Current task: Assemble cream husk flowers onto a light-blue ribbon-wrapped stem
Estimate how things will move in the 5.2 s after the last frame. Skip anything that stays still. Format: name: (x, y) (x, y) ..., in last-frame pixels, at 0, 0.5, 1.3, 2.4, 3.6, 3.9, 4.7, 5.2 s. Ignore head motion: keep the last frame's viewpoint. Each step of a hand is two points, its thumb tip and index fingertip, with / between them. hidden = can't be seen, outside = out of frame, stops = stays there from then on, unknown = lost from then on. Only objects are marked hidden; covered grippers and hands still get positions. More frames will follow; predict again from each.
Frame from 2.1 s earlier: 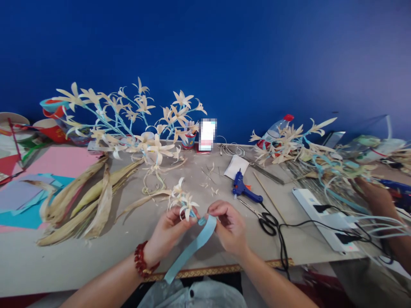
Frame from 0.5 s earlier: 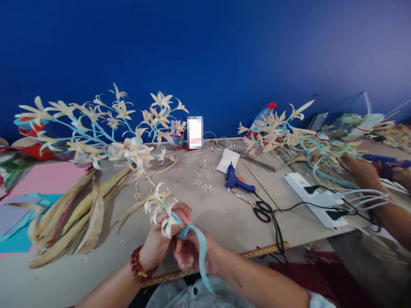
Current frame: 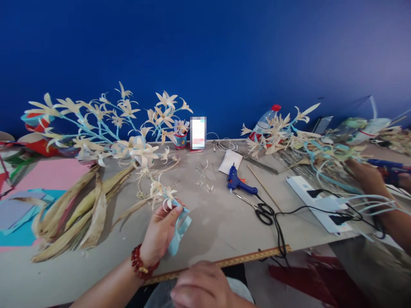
cream husk flower sprig with light-blue ribbon: (171, 200) (169, 200) (172, 200) (168, 200) (169, 209) (169, 208) (174, 207) (171, 213)
left hand: (182, 207)/(178, 206) (183, 209)/(181, 206) (181, 210)/(179, 209) (179, 208)/(177, 206) (178, 211)/(180, 210) (179, 212)/(181, 210) (185, 214)/(186, 217) (187, 219)/(186, 225)
right hand: (179, 299)/(170, 294) (181, 224)/(178, 221) (178, 229)/(180, 227) (184, 225)/(186, 227) (190, 233)/(183, 235) (202, 222)/(193, 225) (196, 212)/(200, 212) (192, 224)/(190, 226)

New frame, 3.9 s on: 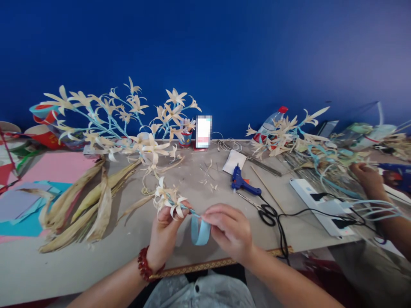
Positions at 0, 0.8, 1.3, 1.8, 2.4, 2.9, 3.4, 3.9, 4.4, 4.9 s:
left hand: (187, 209)/(188, 208) (194, 212)/(194, 215) (195, 216)/(194, 222) (195, 213)/(196, 217) (189, 205)/(186, 203) (190, 207)/(188, 205) (189, 209)/(188, 206) (189, 210)/(190, 208) (190, 211)/(192, 212) (190, 209)/(191, 208)
right hand: (210, 220)/(202, 223) (204, 210)/(207, 211) (201, 222)/(197, 224) (207, 209)/(199, 221) (216, 228)/(210, 218) (196, 218)/(192, 216) (200, 221)/(197, 226) (206, 222)/(201, 225) (206, 215)/(208, 218) (204, 230)/(199, 233)

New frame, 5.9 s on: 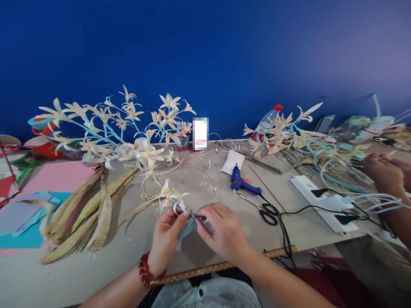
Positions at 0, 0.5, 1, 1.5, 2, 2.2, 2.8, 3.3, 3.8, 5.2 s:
blue hot glue gun: (238, 181) (238, 181) (238, 181) (238, 181) (238, 181) (238, 181) (240, 179) (248, 172) (250, 197) (226, 230)
right hand: (200, 219)/(198, 219) (204, 227)/(199, 220) (192, 230)/(193, 233) (199, 236)/(195, 238) (227, 205)/(221, 198) (233, 196)/(226, 191) (242, 187)/(239, 175) (250, 175)/(245, 169) (245, 209)/(239, 208) (226, 238)/(231, 237)

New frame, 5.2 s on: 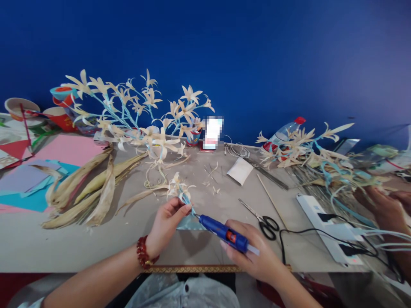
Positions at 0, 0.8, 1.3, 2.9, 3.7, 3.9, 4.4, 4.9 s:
cream husk flower sprig with light-blue ribbon: (184, 197) (185, 196) (184, 197) (184, 196) (183, 195) (181, 193) (180, 199) (186, 212)
blue hot glue gun: (226, 234) (227, 239) (226, 237) (251, 217) (242, 188) stops
left hand: (190, 206)/(191, 205) (191, 205)/(191, 206) (191, 205)/(191, 206) (191, 205)/(191, 206) (190, 204)/(190, 205) (187, 205)/(188, 204) (188, 207)/(188, 207) (188, 218)/(193, 213)
right hand: (225, 242)/(229, 242) (226, 248)/(232, 249) (226, 246)/(230, 246) (247, 223)/(243, 209) (204, 236)/(200, 229) (180, 228)/(175, 225) (194, 233)/(189, 232) (203, 237)/(201, 241)

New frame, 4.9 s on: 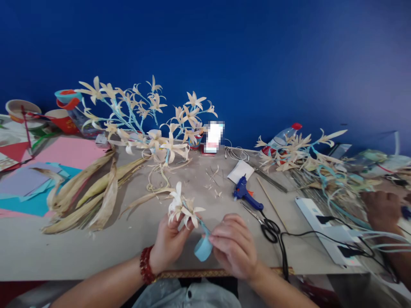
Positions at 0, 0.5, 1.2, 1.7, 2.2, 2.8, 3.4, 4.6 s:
cream husk flower sprig with light-blue ribbon: (191, 215) (195, 213) (193, 211) (188, 212) (185, 204) (187, 199) (188, 204) (193, 207)
left hand: (193, 221)/(198, 217) (203, 220)/(204, 225) (206, 224)/(204, 231) (206, 224)/(204, 232) (200, 215)/(200, 216) (196, 211)/(194, 207) (196, 212)/(195, 209) (204, 219)/(204, 225)
right hand: (210, 240)/(209, 243) (219, 219)/(222, 222) (204, 227)/(209, 231) (194, 235)/(188, 263) (184, 257)/(179, 301) (199, 229)/(193, 226) (216, 234)/(212, 235) (213, 227)/(215, 228)

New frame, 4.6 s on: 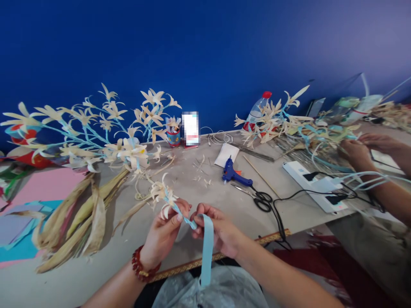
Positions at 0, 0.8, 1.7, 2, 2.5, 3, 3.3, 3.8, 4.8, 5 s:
left hand: (184, 214)/(186, 219) (184, 217)/(186, 225) (182, 209)/(184, 211) (181, 207)/(181, 206) (180, 205)/(181, 205) (181, 206)/(182, 205) (181, 205)/(183, 206) (181, 207)/(181, 207) stops
right hand: (196, 218)/(201, 218) (183, 239)/(185, 236) (180, 251)/(180, 272) (183, 242)/(182, 280) (205, 257)/(208, 266) (190, 216)/(194, 215) (193, 215)/(192, 219) (186, 231)/(182, 231) (171, 162)/(170, 163) (164, 164)/(163, 159)

